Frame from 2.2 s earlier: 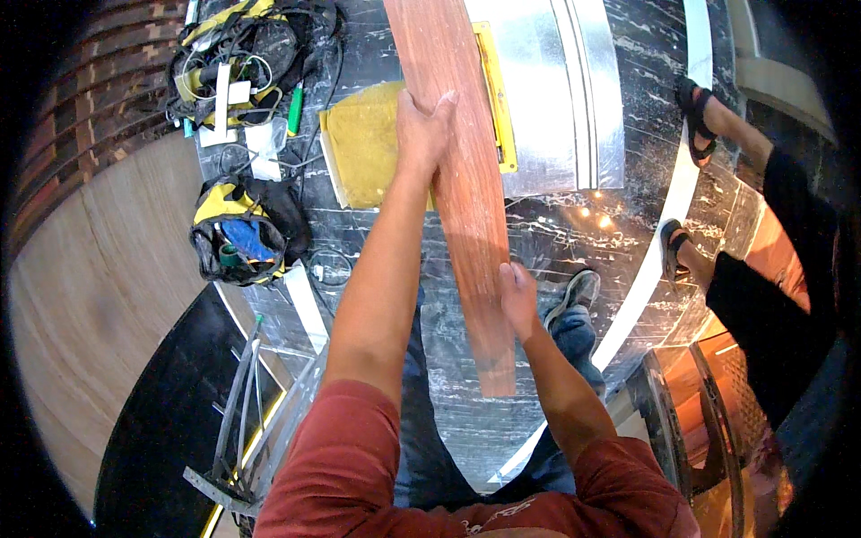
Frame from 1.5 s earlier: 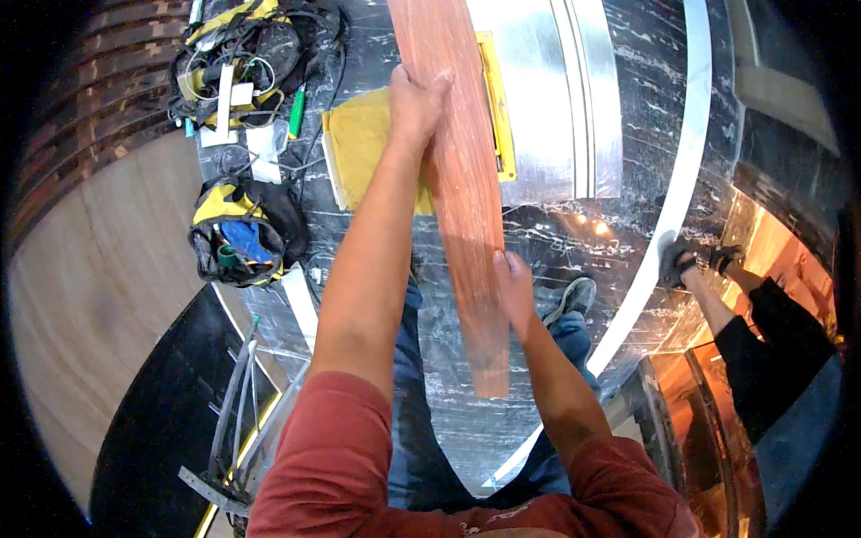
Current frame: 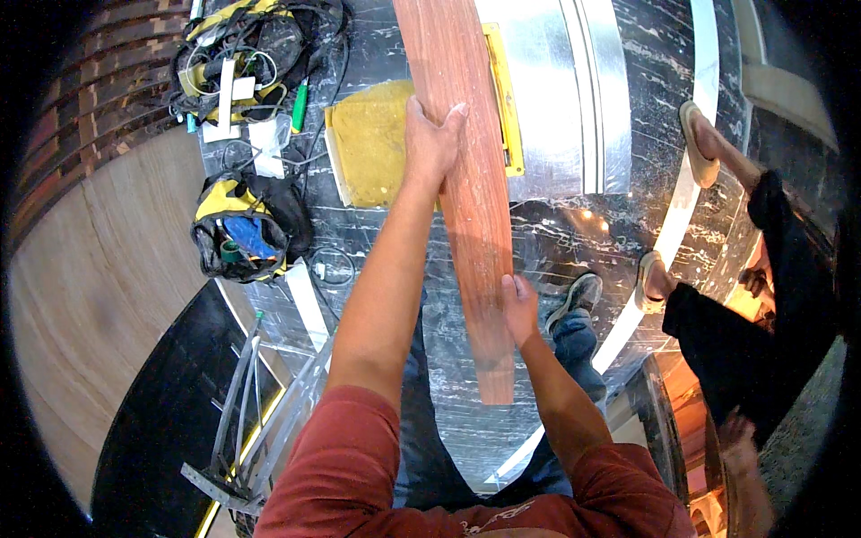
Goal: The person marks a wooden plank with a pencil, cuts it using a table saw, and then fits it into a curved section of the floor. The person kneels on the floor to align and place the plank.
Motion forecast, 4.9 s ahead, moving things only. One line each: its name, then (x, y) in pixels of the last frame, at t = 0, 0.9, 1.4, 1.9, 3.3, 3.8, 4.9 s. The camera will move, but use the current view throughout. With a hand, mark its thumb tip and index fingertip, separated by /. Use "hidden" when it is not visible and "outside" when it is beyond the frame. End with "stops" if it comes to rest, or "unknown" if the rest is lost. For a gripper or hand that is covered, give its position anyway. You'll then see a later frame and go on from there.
left hand: (463, 108)/(433, 101) (467, 128)/(434, 115) (469, 140)/(437, 129) (471, 148)/(440, 137) (478, 177)/(447, 162) (479, 185)/(449, 170) (481, 207)/(456, 192)
right hand: (506, 277)/(504, 286) (507, 290)/(505, 297) (508, 296)/(506, 301) (508, 301)/(506, 309) (510, 316)/(510, 326) (511, 320)/(512, 332) (514, 333)/(515, 341)

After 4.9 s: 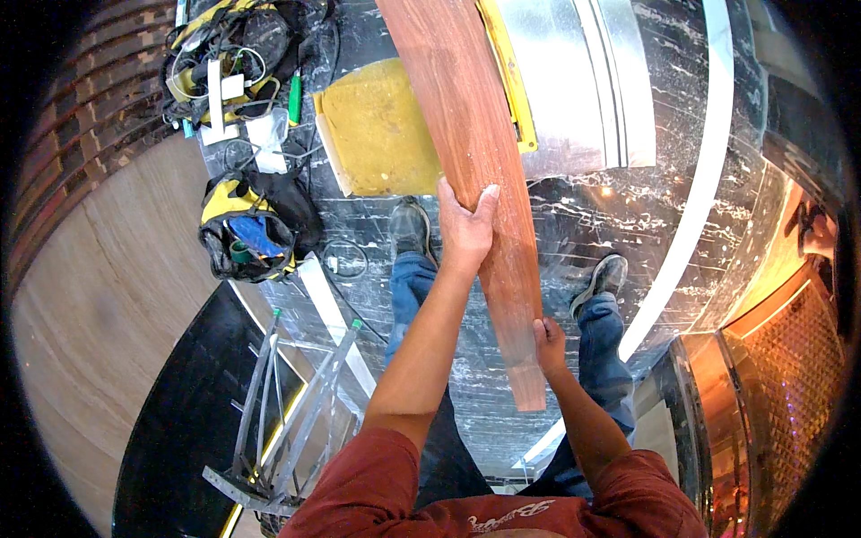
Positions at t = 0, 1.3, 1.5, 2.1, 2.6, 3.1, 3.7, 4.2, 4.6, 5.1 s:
long reddish-brown wooden plank: (479, 161) (328, 189) (341, 183) hidden hidden hidden hidden hidden hidden hidden
left hand: (493, 189)/(464, 174) (380, 308)/(394, 300) (375, 281)/(391, 280) (740, 316)/(711, 277) (755, 438)/(821, 363) unknown
right hand: (536, 321)/(538, 330) outside outside unknown

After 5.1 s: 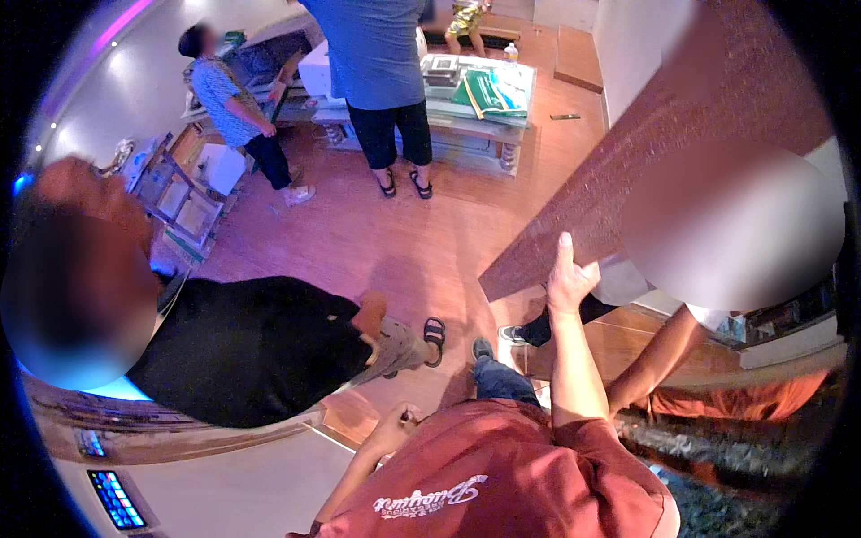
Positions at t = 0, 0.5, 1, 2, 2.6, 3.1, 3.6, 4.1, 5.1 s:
long reddish-brown wooden plank: (632, 175) (582, 84) (560, 71) (639, 53) (636, 27) (609, 13) (555, 12) (549, 5) outside
left hand: (418, 419)/(417, 415) (417, 433)/(414, 434) (367, 332)/(364, 334) (493, 170)/(490, 172) (552, 77)/(550, 80) (552, 58)/(551, 59) (536, 42)/(536, 44) (527, 30)/(527, 33) outside
right hand: (565, 237)/(573, 228) (543, 130)/(548, 128) (539, 96)/(544, 100) (612, 65)/(615, 65) (618, 34)/(622, 33) (599, 16)/(602, 20) outside outside outside

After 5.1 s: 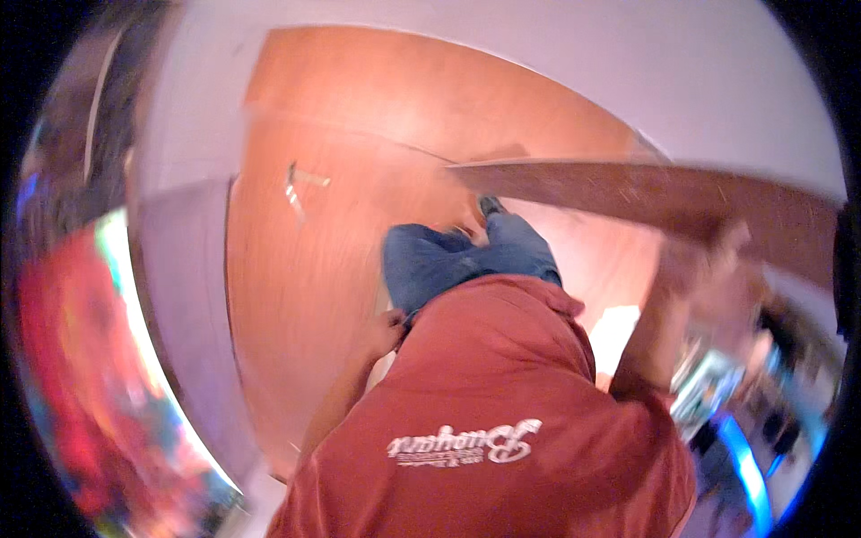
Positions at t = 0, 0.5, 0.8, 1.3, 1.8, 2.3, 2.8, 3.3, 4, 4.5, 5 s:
long reddish-brown wooden plank: (659, 199) (542, 217) (493, 203) (442, 210) (454, 207) (496, 203) (525, 198) (522, 189) (522, 194) (527, 196) (503, 193)
left hand: (407, 327)/(404, 332) (295, 257)/(305, 237) (350, 203)/(355, 191) (333, 215)/(330, 210) (385, 199)/(383, 194) (433, 191)/(431, 186) (465, 188)/(460, 183) (466, 185)/(461, 180) (471, 189)/(486, 184) (475, 190)/(489, 186) (476, 188)/(493, 184)
right hand: (738, 246)/(715, 209) (510, 234)/(514, 211) (448, 232)/(449, 215) (306, 344)/(300, 355) (431, 250)/(442, 260) (501, 271)/(504, 280) (509, 269)/(514, 281) stops

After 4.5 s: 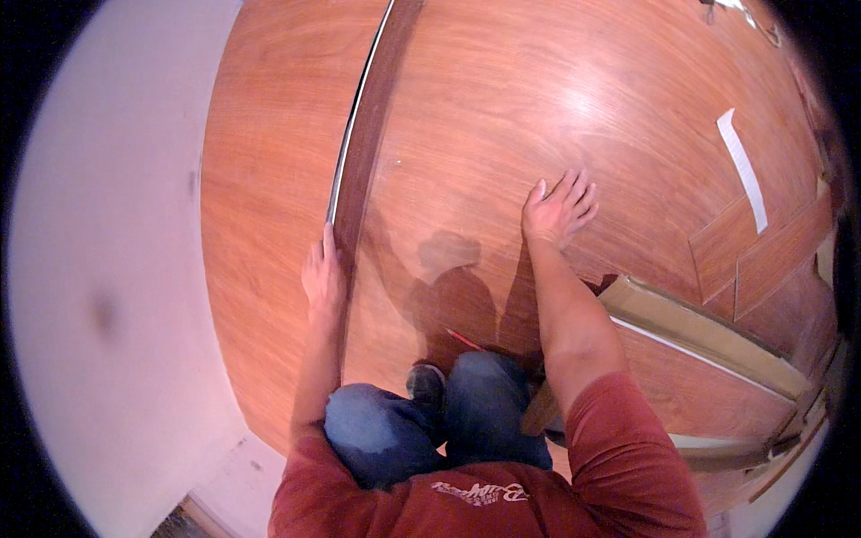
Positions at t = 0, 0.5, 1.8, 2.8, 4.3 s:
long reddish-brown wooden plank: (359, 141) (348, 192) (335, 232) (341, 273) (347, 289)
left hand: (338, 253)/(326, 226) (335, 250)/(319, 221) (330, 265)/(294, 249) (334, 303)/(297, 286) (329, 370)/(322, 362)
right hand: (545, 184)/(577, 171) (547, 181)/(580, 169) (542, 175)/(576, 162) (557, 168)/(588, 159) (357, 311)/(350, 288)

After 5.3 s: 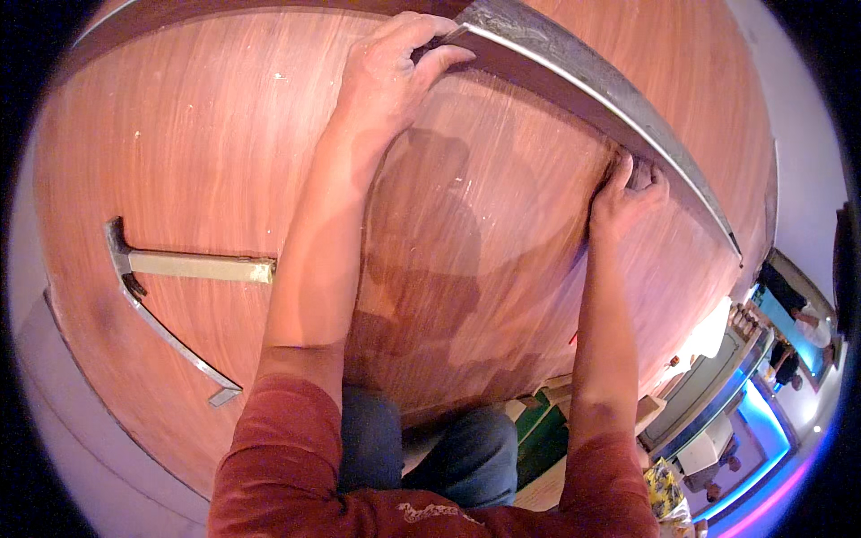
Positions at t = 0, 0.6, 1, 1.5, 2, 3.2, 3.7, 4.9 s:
long reddish-brown wooden plank: (605, 118) (603, 130) (617, 112) (640, 112) (642, 112) (617, 88) (613, 86) (595, 86)
left hand: (459, 54)/(453, 38) (475, 64)/(457, 50) (485, 57)/(464, 45) (558, 105)/(516, 56) (552, 82)/(509, 54) outside/(404, 19) outside/(404, 16) outside/(398, 14)
right hand: (623, 159)/(657, 168) (672, 189)/(677, 179) (678, 181)/(683, 164) (681, 178)/(690, 168) (679, 179)/(688, 174) (687, 175)/(694, 166) (692, 183)/(696, 176) (670, 172)/(676, 165)

